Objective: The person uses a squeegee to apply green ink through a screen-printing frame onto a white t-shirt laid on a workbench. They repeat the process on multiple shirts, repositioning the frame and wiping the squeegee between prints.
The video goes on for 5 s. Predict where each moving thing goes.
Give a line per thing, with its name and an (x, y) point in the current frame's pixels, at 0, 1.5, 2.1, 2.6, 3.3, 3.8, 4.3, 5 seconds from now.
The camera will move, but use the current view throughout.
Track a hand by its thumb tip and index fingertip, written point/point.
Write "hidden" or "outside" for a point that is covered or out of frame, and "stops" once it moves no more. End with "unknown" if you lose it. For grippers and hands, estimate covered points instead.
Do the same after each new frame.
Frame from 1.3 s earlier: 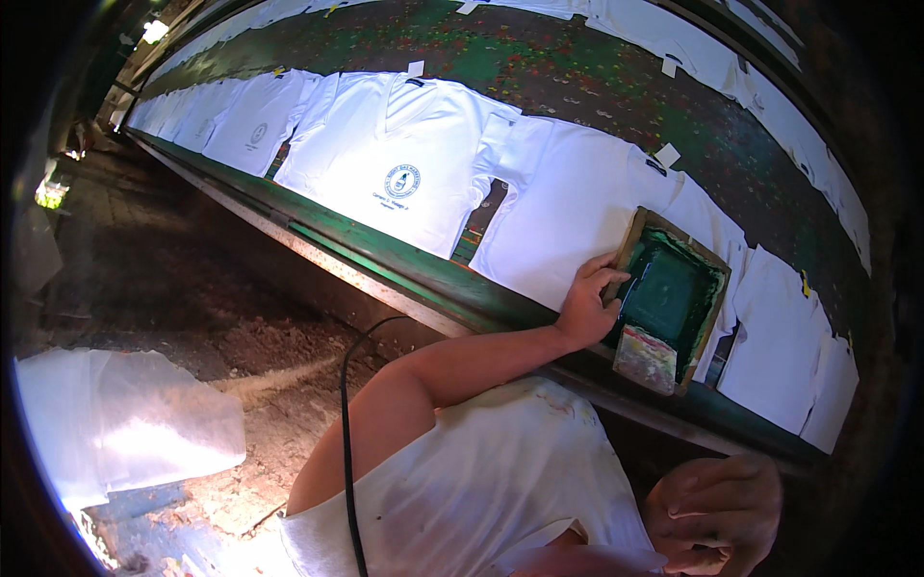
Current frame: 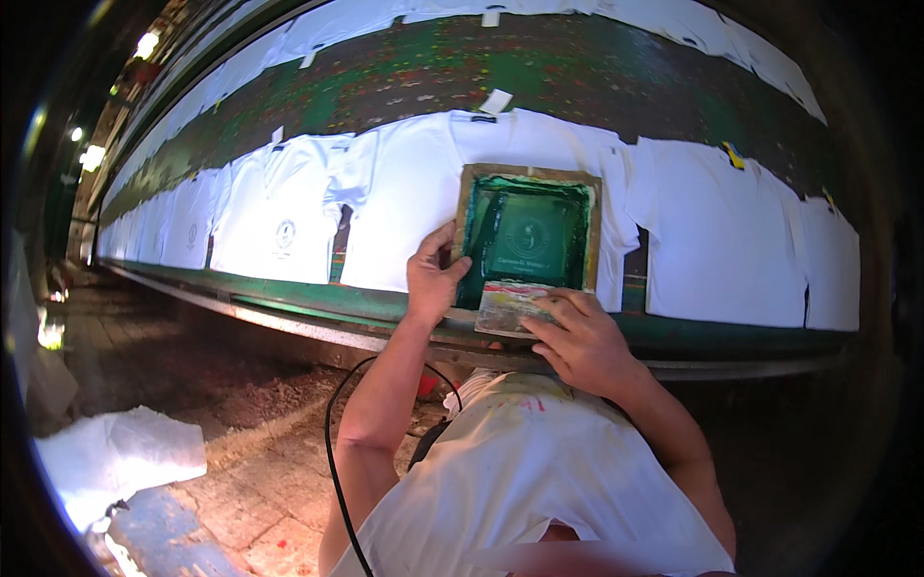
wooden screen-printing frame with green ink: (525, 245) (526, 249) (524, 253) (527, 245) (529, 239) (707, 256) (749, 282) (759, 279)
paint-stained squeegee: (514, 310) (515, 306) (526, 227) (513, 304) (515, 321) (695, 334) (752, 346) (761, 336)
left hand: (467, 260)/(452, 224) (452, 263)/(464, 239) (451, 262)/(463, 240) (461, 252)/(463, 230) (455, 259)/(464, 234) (645, 267)/(646, 234) (719, 307)/(730, 280) (728, 297)/(739, 281)
right hand: (541, 347)/(529, 321) (532, 330)/(513, 305) (561, 243)/(528, 221) (527, 337)/(510, 305) (580, 294)/(594, 261) (745, 306)/(748, 276) (779, 313)/(777, 293) (785, 314)/(790, 289)

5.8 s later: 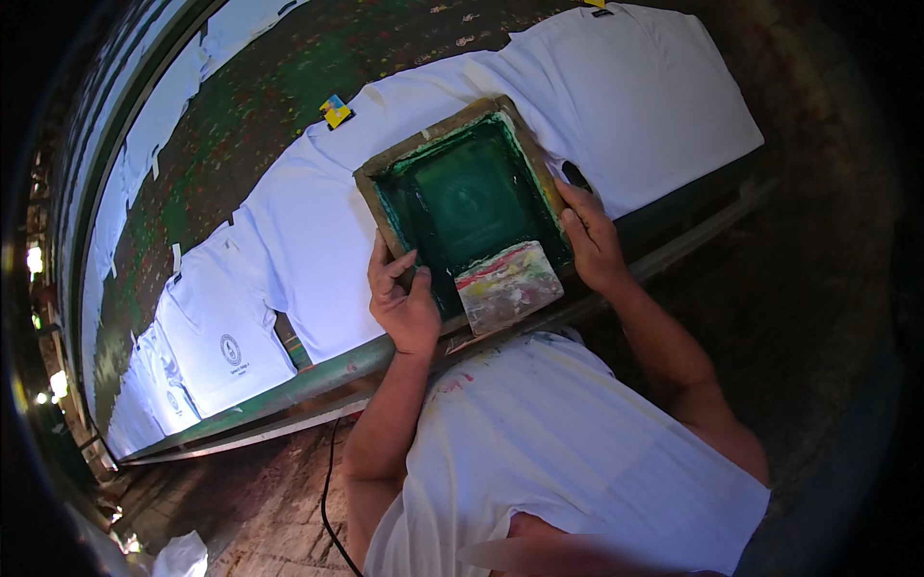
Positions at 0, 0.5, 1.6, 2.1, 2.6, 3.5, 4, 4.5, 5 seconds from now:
paint-stained squeegee: (508, 287) (506, 286) (496, 244) (462, 209) (477, 235) (502, 277) (458, 179) (496, 278) (508, 287)
left hand: (422, 272)/(414, 255) (418, 272)/(412, 261) (412, 280)/(412, 253) (409, 282)/(408, 257) (399, 280)/(401, 258) (409, 265)/(409, 251) (412, 263)/(408, 252) (412, 262)/(397, 235) (415, 278)/(410, 249)
right hand: (562, 216)/(559, 180) (563, 218)/(555, 181) (531, 236)/(504, 226) (505, 210)/(465, 203) (514, 218)/(480, 219) (537, 278)/(503, 271) (501, 170)/(458, 168) (532, 286)/(497, 278) (556, 216)/(550, 177)

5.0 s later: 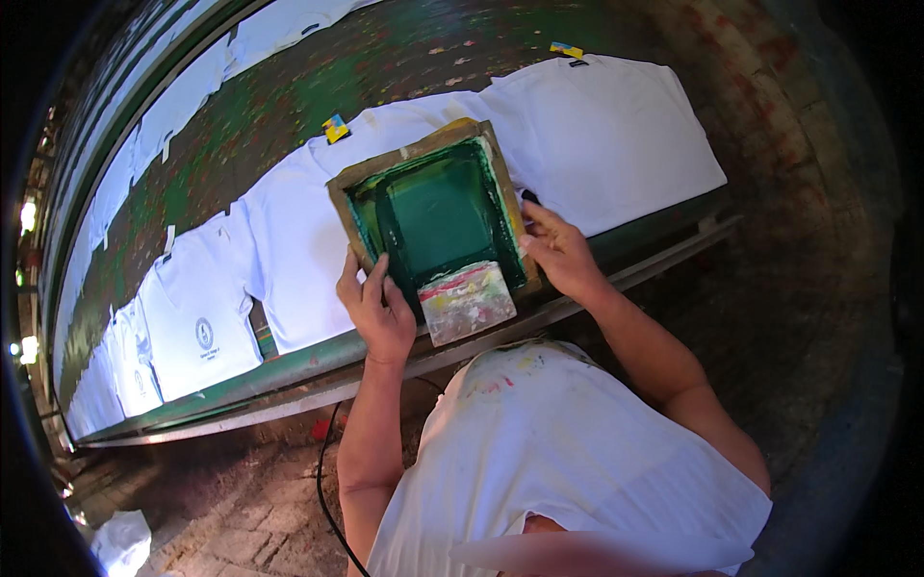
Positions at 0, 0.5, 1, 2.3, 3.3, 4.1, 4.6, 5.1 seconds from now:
wooden screen-printing frame with green ink: (436, 224) (531, 178) (693, 165) (655, 163) stops
paint-stained squeegee: (466, 301) (561, 267) (713, 220) (684, 218) (693, 196) (659, 128) (684, 185) (684, 179)
left hand: (383, 285)/(382, 256) (466, 243)/(460, 217) (667, 193)/(672, 169) (633, 197)/(634, 183) (631, 191)/(619, 163) (621, 179)/(619, 163) stops
right hand: (516, 240)/(515, 207) (604, 206)/(602, 172) (736, 185)/(726, 168) (704, 183)/(696, 165) (709, 201)/(698, 188) (676, 134)/(662, 122) (697, 180)/(687, 176) (702, 185)/(687, 178)

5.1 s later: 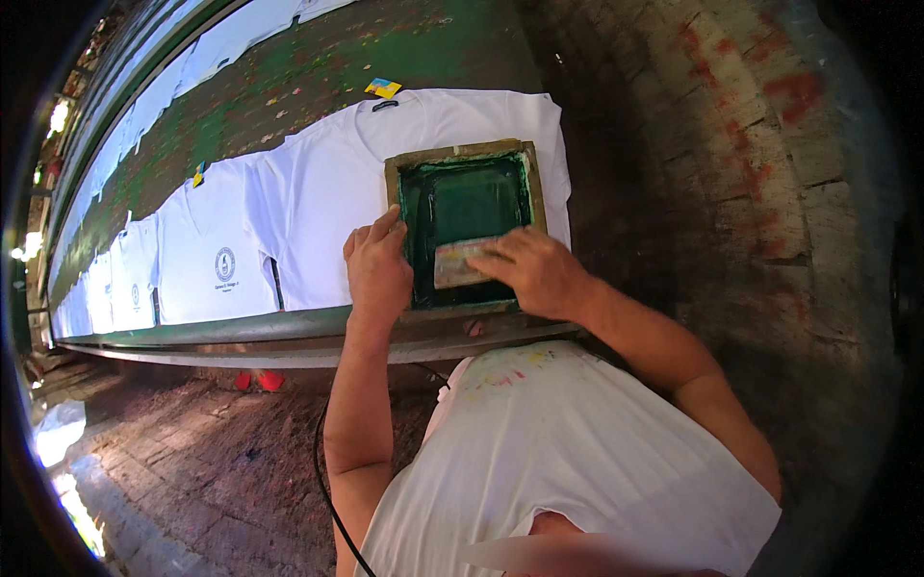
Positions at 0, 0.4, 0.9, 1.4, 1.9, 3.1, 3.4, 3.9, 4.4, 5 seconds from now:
wooden screen-printing frame with green ink: (465, 228) (470, 229) (467, 223) (466, 224) (599, 199) (650, 47) (615, 18) outside outside outside
paint-stained squeegee: (472, 261) (470, 182) (472, 281) (480, 304) (620, 274) (673, 100) (642, 66) outside outside outside
left hand: (391, 250)/(402, 227) (400, 248)/(405, 226) (405, 254)/(403, 225) (403, 265)/(406, 237) (548, 238)/(545, 207) (617, 49)/(600, 24) outside outside outside outside
right hand: (510, 272)/(476, 261) (502, 188)/(476, 174) (505, 291)/(472, 278) (552, 251)/(560, 215) (675, 216)/(661, 191) (704, 74)/(688, 67) (677, 32)/(661, 28) outside outside outside

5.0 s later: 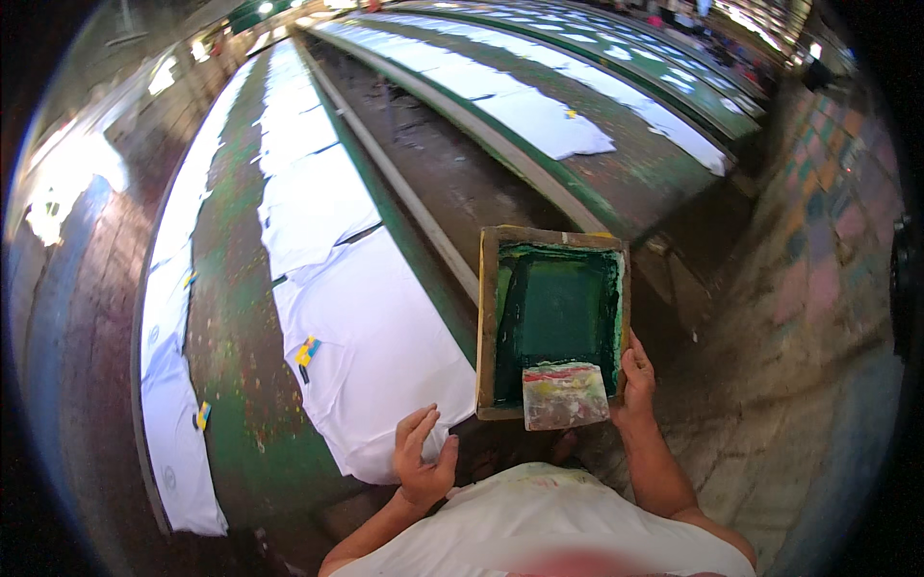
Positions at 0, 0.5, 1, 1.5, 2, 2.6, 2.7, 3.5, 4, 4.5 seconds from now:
wooden screen-printing frame with green ink: (554, 322) (538, 310) (458, 424) (457, 446) (450, 449) (372, 280) (373, 274) (373, 301) stops
paint-stained squeegee: (564, 395) (581, 361) (538, 434) (537, 431) (518, 405) (421, 252) (417, 248) (416, 269) stops
left hand: (449, 436)/(435, 413) (520, 395)/(491, 372) (487, 504)/(455, 516) (512, 506)/(476, 534) (530, 484)/(508, 519) (411, 304)/(390, 308) (405, 298)/(386, 301) (408, 322)/(394, 323) (410, 326)/(397, 329) (411, 329)/(398, 333)
right hand: (627, 346)/(618, 324) (598, 296)/(580, 284) (505, 359)/(472, 355) (482, 378)/(451, 381) (444, 374)/(419, 389) (377, 228)/(367, 237) (377, 223)/(365, 230) (381, 246)/(365, 252) stops

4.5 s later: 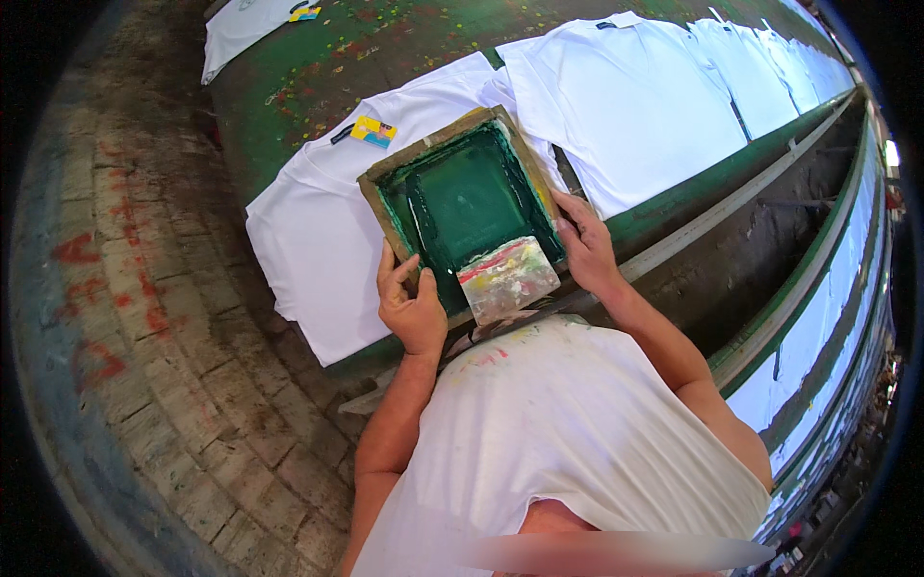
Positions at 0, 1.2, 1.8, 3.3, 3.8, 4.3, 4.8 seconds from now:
paint-stained squeegee: (508, 280) (495, 261) (461, 175) (491, 263) (448, 177) (496, 275) (502, 276)
left hand: (425, 271)/(416, 256) (388, 231)/(386, 161) (393, 225)/(395, 162) (383, 239)/(384, 169) (388, 235)/(388, 168) (389, 240)/(363, 193) (415, 266)/(410, 239)
right hand: (561, 220)/(553, 191) (530, 262)/(503, 251) (499, 176)/(462, 169) (517, 265)/(489, 259) (484, 174)/(449, 171) (527, 283)/(493, 276) (557, 226)/(555, 183)

